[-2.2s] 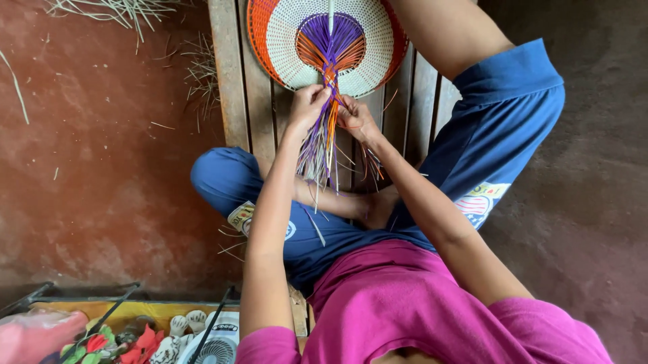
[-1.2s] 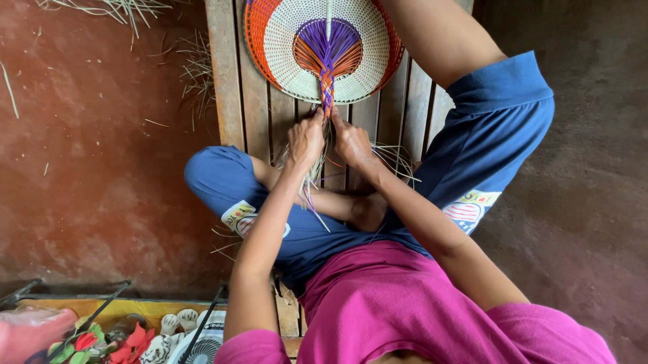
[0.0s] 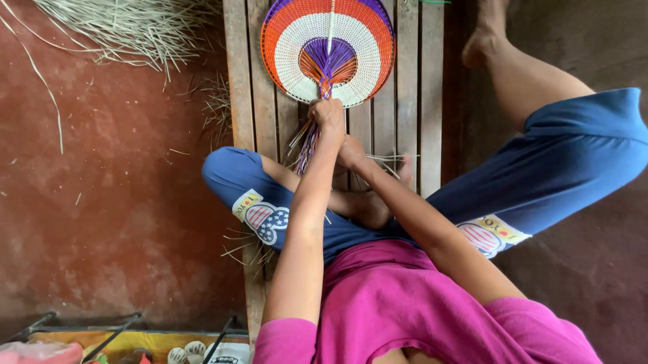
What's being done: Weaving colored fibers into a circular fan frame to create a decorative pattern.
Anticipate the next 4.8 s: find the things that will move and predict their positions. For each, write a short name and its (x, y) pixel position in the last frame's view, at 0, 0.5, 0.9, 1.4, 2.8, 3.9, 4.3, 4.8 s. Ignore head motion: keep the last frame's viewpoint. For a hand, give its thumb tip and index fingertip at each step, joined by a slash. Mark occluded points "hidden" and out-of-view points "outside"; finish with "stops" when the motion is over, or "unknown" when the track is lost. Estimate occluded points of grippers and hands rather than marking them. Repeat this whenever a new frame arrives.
round woven fan with loose fiber ends: (327, 61) (326, 58) (319, 42) (267, 13) (160, 109) (135, 49) (282, 116) (266, 217)
left hand: (329, 105)/(330, 112) (327, 108)/(327, 113) (305, 96)/(302, 97) (285, 33)/(288, 19) (214, 128)/(224, 116) (13, 85)/(10, 104) (166, 166)/(164, 185) (218, 221)/(228, 215)
right hand: (329, 150)/(333, 146) (374, 86)/(376, 91) (355, 63)/(345, 78) unknown

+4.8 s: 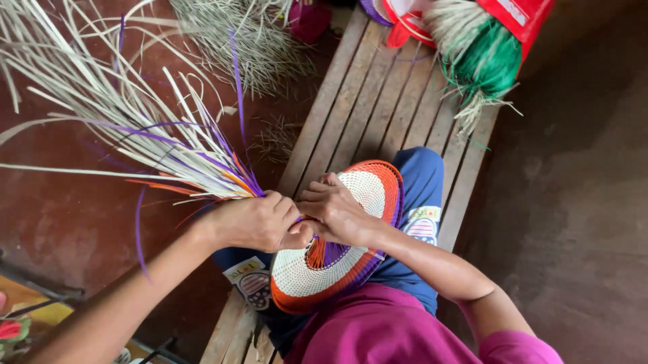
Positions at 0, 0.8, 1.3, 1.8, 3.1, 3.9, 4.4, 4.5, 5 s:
round woven fan with loose fiber ends: (329, 241) (300, 219) (308, 207) (308, 208) (318, 207) (317, 207) (323, 212) (327, 215) (327, 217)
left hand: (291, 225)/(300, 225) (287, 204)/(272, 208) (288, 175)/(281, 197) (292, 179)/(293, 172) (298, 184)/(294, 191) (295, 184)/(290, 191) (300, 192)/(300, 191) (305, 193)/(306, 190) (313, 191)/(294, 202)
right hand: (291, 237)/(308, 221) (259, 196)/(280, 193) (270, 175)/(279, 175) (277, 168)/(278, 160) (289, 139)/(288, 142) (372, 41)/(366, 42) (304, 146)/(305, 148) (306, 150)/(305, 154) (308, 155)/(306, 151)

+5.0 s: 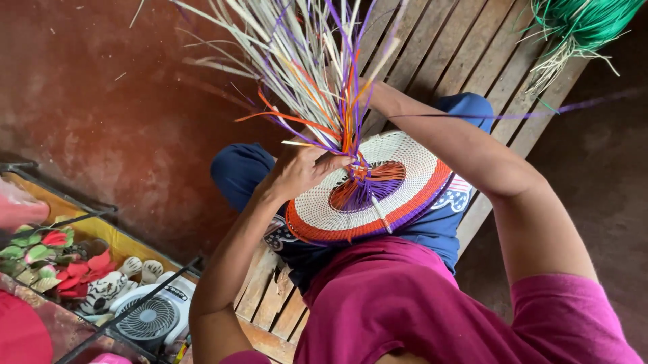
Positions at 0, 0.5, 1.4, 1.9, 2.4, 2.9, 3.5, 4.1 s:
round woven fan with loose fiber ends: (367, 186) (353, 173) (346, 179) (357, 177) (364, 173) (362, 178) (344, 179) (341, 175)
left hand: (359, 161)/(334, 171) (330, 136)/(304, 154) (325, 143)/(326, 145) (335, 146)/(333, 156) (334, 141)/(331, 153) (334, 145)/(324, 148) (302, 146)/(298, 151) (309, 133)/(304, 149)
right hand: (346, 108)/(344, 103) (369, 108)/(368, 103) (324, 145)/(334, 141) (320, 124)/(324, 115) (328, 92)/(331, 96) (292, 125)/(300, 134) (251, 113)/(269, 103) (316, 148)/(329, 138)

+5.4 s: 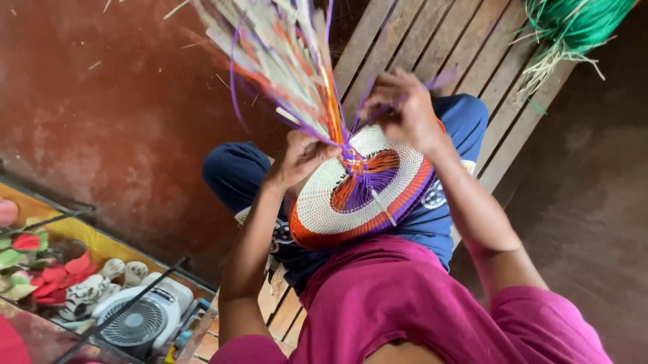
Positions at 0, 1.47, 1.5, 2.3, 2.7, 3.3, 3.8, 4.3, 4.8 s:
round woven fan with loose fiber ends: (362, 180) (376, 179) (376, 179) (355, 82) (343, 110) (365, 185) (375, 182) (383, 180) (380, 180)
left hand: (342, 150)/(344, 151) (341, 141)/(333, 148) (341, 140)/(333, 148) (275, 55)/(278, 74) (290, 46)/(269, 78) (361, 130)/(346, 60) (404, 107)/(369, 132) (401, 113)/(373, 136) (413, 122)/(370, 146)
right hand: (361, 109)/(368, 116) (269, 63)/(288, 86) (268, 62)/(288, 86) (464, 53)/(458, 50) (381, 225)/(367, 198) (386, 130)/(361, 114) (388, 125)/(387, 127) (455, 95)/(449, 111) (431, 73)/(427, 93)

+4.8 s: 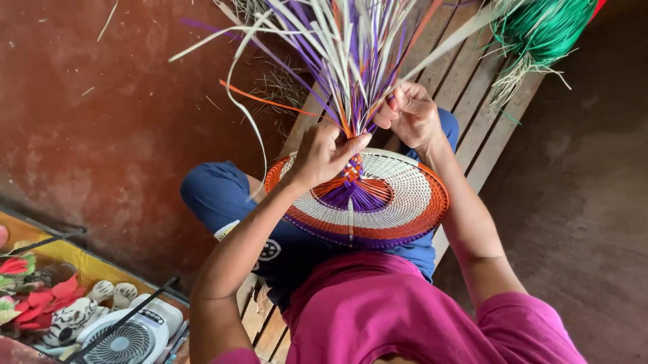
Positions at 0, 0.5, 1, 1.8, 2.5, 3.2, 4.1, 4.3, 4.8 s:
round woven fan with loose fiber ends: (352, 192) (354, 195) (360, 195) (367, 187) (370, 187) (355, 194) (354, 201) (352, 199) (368, 183)
left hand: (376, 136)/(338, 159) (363, 148)/(345, 159) (373, 147)/(356, 154) (387, 91)/(341, 8) (395, 124)/(380, 135) (372, 140)/(363, 149) (368, 170)/(357, 167) (361, 165)/(357, 164) (392, 134)/(378, 123)
right hand: (397, 89)/(395, 108) (418, 94)/(416, 114) (386, 150)/(376, 136) (386, 133)/(383, 128) (385, 135)/(382, 131) (427, 98)/(418, 98) (363, 158)/(361, 164) (364, 145)/(361, 148) (390, 134)/(390, 139)

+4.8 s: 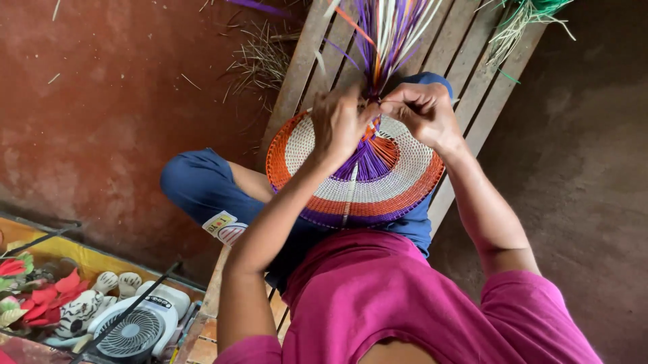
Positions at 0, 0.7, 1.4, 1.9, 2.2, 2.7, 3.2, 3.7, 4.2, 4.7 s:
round woven fan with loose fiber ends: (358, 162) (388, 185) (338, 158) (300, 134) (301, 134) (324, 135) (324, 134) (320, 137) (318, 137) (322, 153)
left hand: (382, 105)/(366, 94) (420, 154)/(404, 150) (323, 95)/(324, 103) (277, 76)/(269, 75) (285, 70)/(277, 72) (297, 86)/(298, 84) (305, 95)/(304, 86) (307, 97)/(310, 84) (307, 94)/(299, 87) (310, 118)/(309, 111)
right hand: (379, 106)/(378, 111) (385, 97)/(384, 91) (314, 112)/(313, 101) (268, 84)/(269, 92) (291, 93)/(290, 97) (322, 106)/(322, 102) (317, 92)/(314, 91) (313, 80)/(308, 83) (295, 108)/(310, 84) (307, 116)/(326, 108)

